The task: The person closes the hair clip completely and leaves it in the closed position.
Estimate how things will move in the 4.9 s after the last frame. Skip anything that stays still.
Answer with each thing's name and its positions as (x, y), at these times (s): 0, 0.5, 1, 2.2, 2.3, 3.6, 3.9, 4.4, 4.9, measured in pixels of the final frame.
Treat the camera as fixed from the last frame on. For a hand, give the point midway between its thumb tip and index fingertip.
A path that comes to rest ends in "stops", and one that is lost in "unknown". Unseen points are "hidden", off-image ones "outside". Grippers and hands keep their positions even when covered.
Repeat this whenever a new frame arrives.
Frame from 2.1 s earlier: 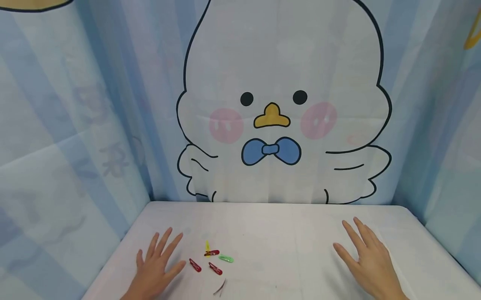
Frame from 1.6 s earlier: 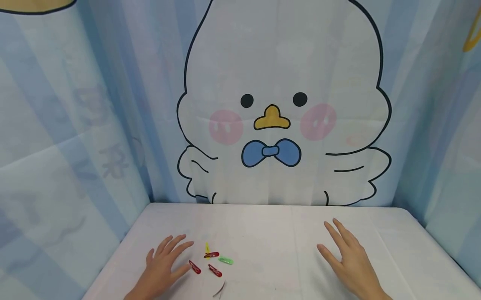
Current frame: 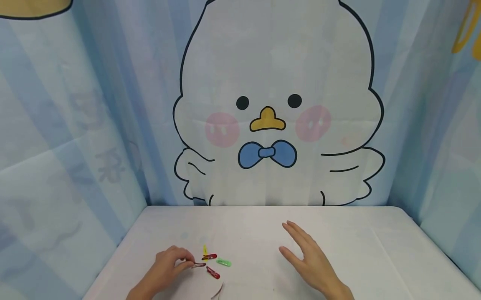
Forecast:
red snap hair clip: (198, 264) (209, 258) (223, 255) (248, 247) (249, 247) (259, 249) (259, 248) stops
left hand: (196, 262) (208, 256) (221, 253) (244, 245) (246, 244) (255, 244) (256, 245) (256, 245) (256, 242)
right hand: (282, 234) (278, 234) (275, 235) (264, 239) (263, 239) (265, 245) stops

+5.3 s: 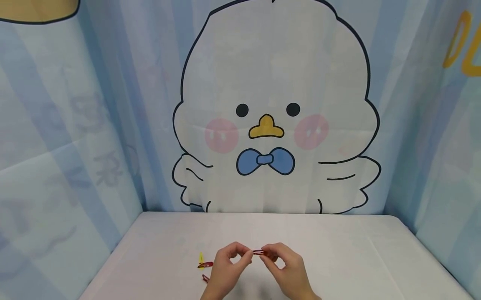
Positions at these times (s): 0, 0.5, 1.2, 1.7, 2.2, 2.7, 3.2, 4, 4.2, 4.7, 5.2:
red snap hair clip: (259, 252) (258, 251) (272, 242) (279, 239) (286, 235) (291, 237) (297, 238) (301, 244) (300, 247) stops
yellow snap hair clip: (201, 260) (201, 260) (201, 260) (201, 260) (201, 260) (201, 260) (201, 260) (201, 261) (201, 261) (198, 255) (203, 241)
left hand: (254, 249) (252, 247) (230, 245) (212, 246) (198, 242) (199, 245) (204, 247) (205, 251) (204, 251) (199, 243) (200, 236)
right hand: (262, 252) (262, 252) (277, 243) (284, 240) (291, 236) (295, 237) (300, 237) (304, 243) (304, 245) stops

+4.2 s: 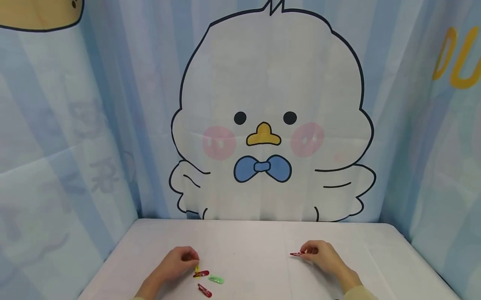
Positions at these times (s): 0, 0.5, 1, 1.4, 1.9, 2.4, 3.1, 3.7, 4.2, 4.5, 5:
yellow snap hair clip: (197, 268) (195, 263) (199, 248) (200, 245) (213, 248) (225, 250) (240, 249) (249, 251) (253, 250) stops
left hand: (200, 258) (195, 251) (196, 243) (200, 243) (209, 244) (221, 245) (235, 245) (244, 246) (248, 244) stops
right hand: (301, 253) (302, 255) (302, 255) (306, 252) (304, 246) (296, 238) (279, 238) (263, 247) (257, 249) stops

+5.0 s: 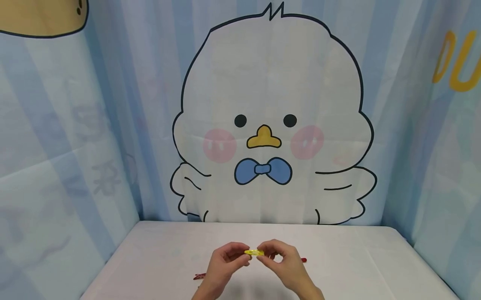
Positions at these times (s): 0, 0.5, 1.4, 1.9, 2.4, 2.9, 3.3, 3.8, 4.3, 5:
yellow snap hair clip: (254, 253) (256, 254) (259, 257) (259, 258) (258, 259) (258, 258) (259, 260) (260, 257) (272, 254) (289, 250)
left hand: (250, 248) (253, 251) (254, 253) (254, 254) (254, 256) (255, 256) (254, 255) (249, 252) (228, 250) (201, 257)
right hand: (259, 251) (260, 252) (263, 254) (263, 255) (263, 257) (264, 255) (261, 259) (265, 256) (277, 253) (293, 251)

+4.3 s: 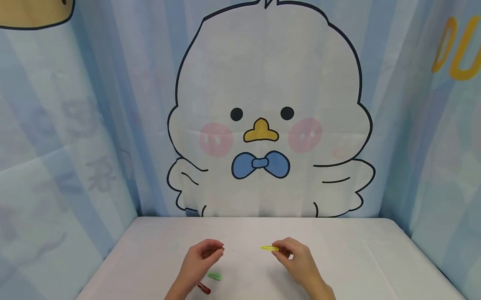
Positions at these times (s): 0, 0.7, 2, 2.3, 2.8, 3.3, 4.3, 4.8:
yellow snap hair clip: (270, 248) (287, 243) (300, 260) stops
red snap hair clip: (200, 271) (200, 271) (200, 271) (200, 271) (200, 270) (200, 271) (214, 254) (227, 253)
left hand: (226, 246) (199, 253) (196, 265) (197, 267) (199, 267) (200, 267) (213, 254) (227, 250)
right hand: (275, 248) (290, 245) (305, 259) (306, 259) (305, 256) (305, 254) (302, 242) (291, 242)

